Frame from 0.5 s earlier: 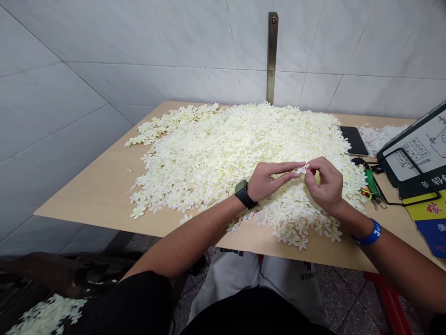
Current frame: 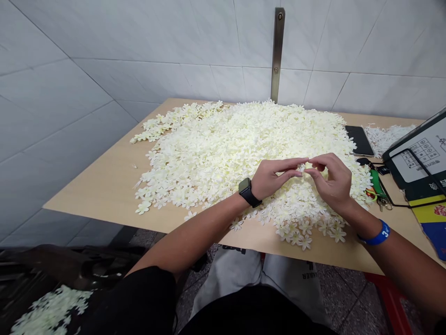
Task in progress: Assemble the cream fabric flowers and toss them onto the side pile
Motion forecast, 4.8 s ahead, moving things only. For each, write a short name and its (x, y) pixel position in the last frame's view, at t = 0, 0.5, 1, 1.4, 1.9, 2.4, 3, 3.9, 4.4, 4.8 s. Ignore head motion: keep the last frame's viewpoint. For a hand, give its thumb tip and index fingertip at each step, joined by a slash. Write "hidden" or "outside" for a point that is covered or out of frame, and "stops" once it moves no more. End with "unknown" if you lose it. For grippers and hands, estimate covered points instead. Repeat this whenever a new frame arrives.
cream fabric flower: (302, 168) (304, 169) (303, 167) (303, 167) (300, 169) (302, 168) (295, 178) (303, 173) (303, 170) (303, 168)
left hand: (302, 174)/(308, 161) (302, 176)/(310, 163) (305, 174)/(300, 168) (301, 169)/(299, 169) (296, 164)/(292, 169) (299, 165)/(291, 174) (300, 168)/(290, 179) (306, 173)/(301, 177) (305, 168)/(301, 173) (305, 170)/(299, 171)
right hand: (306, 168)/(310, 166) (309, 168)/(307, 173) (308, 170)/(303, 172) (309, 171)/(304, 171) (302, 171)/(306, 169) (308, 168)/(310, 174) (296, 180)/(296, 183) (302, 176)/(305, 178) (308, 172)/(307, 176) (303, 172)/(305, 168)

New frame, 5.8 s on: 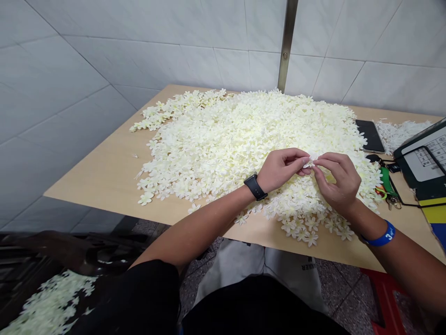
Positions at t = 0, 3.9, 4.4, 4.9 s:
left hand: (315, 160)/(311, 164) (133, 123)/(128, 120) (188, 123)/(187, 108) unknown

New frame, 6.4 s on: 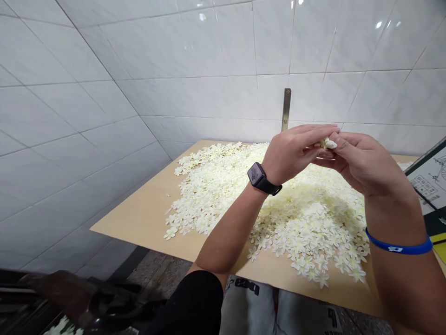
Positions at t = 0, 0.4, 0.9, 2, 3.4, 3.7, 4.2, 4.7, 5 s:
left hand: (322, 143)/(345, 134) (320, 148)/(343, 140) (322, 152)/(337, 142) (321, 152)/(351, 139) (326, 154)/(338, 151) (325, 149)/(339, 148) (321, 151)/(344, 142) (323, 148)/(339, 139) (318, 144)/(333, 141)
right hand: (332, 133)/(317, 148) (319, 143)/(310, 154) (318, 144)/(308, 152) (321, 145)/(314, 148) (328, 149)/(307, 157) (324, 148)/(311, 156) (319, 149)/(313, 153) (322, 140)/(313, 150) (321, 141)/(310, 152)

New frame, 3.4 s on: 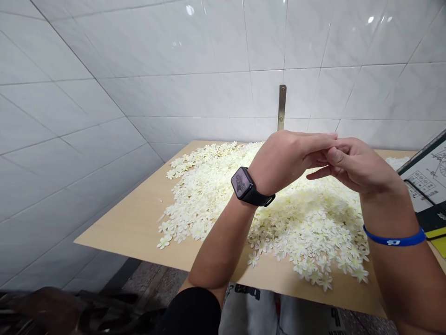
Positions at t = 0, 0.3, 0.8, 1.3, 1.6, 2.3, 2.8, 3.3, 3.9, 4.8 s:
cream fabric flower: hidden hidden (330, 146) (328, 140) (324, 148) (318, 144) (313, 141) (317, 136) (323, 132) (318, 134)
left hand: (328, 153)/(340, 149) (327, 148)/(342, 146) (322, 150)/(346, 140) (324, 146)/(341, 137) (319, 142)/(334, 139) (314, 148)/(338, 135) (318, 146)/(332, 133) (327, 149)/(334, 122) (331, 145)/(338, 121) (329, 148)/(336, 124)
right hand: (331, 148)/(307, 157) (326, 148)/(312, 156) (320, 149)/(314, 152) (324, 139)/(313, 149) (323, 140)/(310, 151) (317, 144)/(311, 152) (318, 139)/(311, 148) (322, 138)/(324, 138) (326, 135)/(327, 141) (323, 136)/(321, 141)

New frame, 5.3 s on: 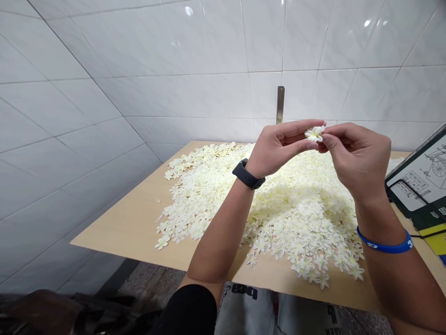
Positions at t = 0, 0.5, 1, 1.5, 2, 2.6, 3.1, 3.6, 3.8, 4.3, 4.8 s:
cream fabric flower: (315, 134) (311, 134) (314, 135) (316, 137) (319, 134) (320, 130) (305, 121) (318, 134) stops
left hand: (321, 144)/(327, 125) (317, 143)/(325, 125) (321, 146)/(329, 126) (322, 146)/(329, 129) (325, 142)/(332, 126) (324, 134)/(328, 121) (309, 126)/(311, 118) (328, 141)/(328, 130) (328, 142)/(329, 130) (325, 139)/(327, 129) (328, 143)/(330, 131)
right hand: (322, 136)/(319, 141) (317, 138)/(317, 141) (320, 136)/(320, 144) (319, 139)/(320, 145) (325, 134)/(323, 144) (322, 138)/(324, 145) (316, 154)/(317, 159) (323, 139)/(319, 146) (326, 140)/(319, 149) (328, 137)/(322, 146) (323, 140)/(319, 150)

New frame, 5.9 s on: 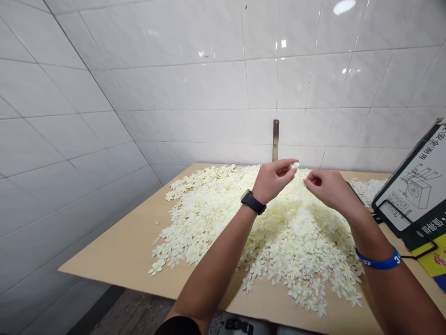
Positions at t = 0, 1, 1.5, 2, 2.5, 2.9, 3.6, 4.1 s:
cream fabric flower: (295, 166) (298, 212) (299, 213) (297, 210) (297, 213) (289, 204) (298, 212) (299, 212)
left hand: (296, 171)/(298, 165) (302, 219)/(303, 208) (303, 220)/(303, 208) (299, 216)/(302, 206) (298, 215)/(302, 208) (291, 208)/(295, 202) (301, 220)/(302, 207) (300, 217)/(303, 207)
right hand: (307, 182)/(311, 190) (303, 212)/(301, 217) (304, 213)/(303, 218) (300, 214)/(299, 216) (299, 215)/(300, 219) (306, 211)/(308, 218) (301, 213)/(300, 217) (302, 213)/(302, 219)

